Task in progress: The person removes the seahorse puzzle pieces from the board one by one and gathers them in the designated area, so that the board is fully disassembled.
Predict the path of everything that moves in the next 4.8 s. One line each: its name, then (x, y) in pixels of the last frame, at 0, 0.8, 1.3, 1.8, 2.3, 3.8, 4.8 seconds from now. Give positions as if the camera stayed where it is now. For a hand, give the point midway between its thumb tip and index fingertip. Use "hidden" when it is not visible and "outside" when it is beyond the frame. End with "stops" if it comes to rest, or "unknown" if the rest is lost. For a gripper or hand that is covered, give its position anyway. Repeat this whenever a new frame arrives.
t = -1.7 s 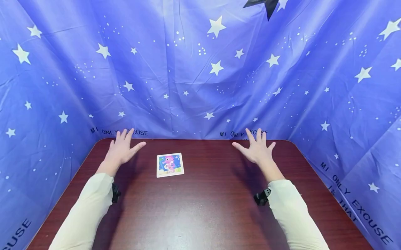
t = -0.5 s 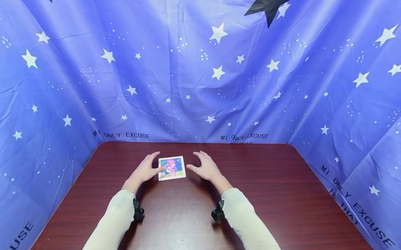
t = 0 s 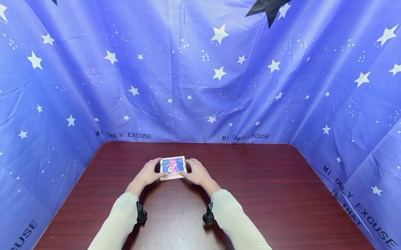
seahorse puzzle board: (173, 168) (175, 168) (180, 169) (188, 170) (197, 171) (206, 175) (206, 175)
left hand: (166, 167) (170, 172) (176, 175) (185, 176) (193, 176) (203, 181) (203, 179)
right hand: (185, 167) (184, 173) (189, 174) (198, 175) (206, 176) unknown

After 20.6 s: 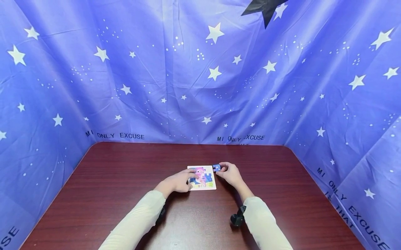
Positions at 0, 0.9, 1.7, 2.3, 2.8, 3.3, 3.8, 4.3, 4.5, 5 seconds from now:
blue puzzle piece: (217, 168) (231, 167) (240, 167) (245, 168) (248, 169) stops
right hand: (221, 170) (236, 168) (245, 169) (250, 170) (254, 171) (255, 171) (254, 172) (254, 172) (253, 172) (250, 170)

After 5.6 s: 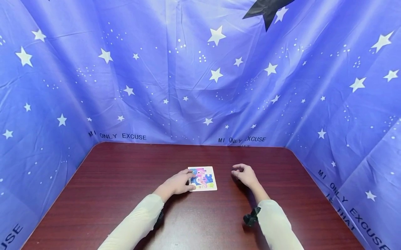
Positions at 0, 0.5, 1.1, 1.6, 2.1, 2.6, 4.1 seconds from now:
right hand: (236, 171) (219, 170) (210, 171) stops

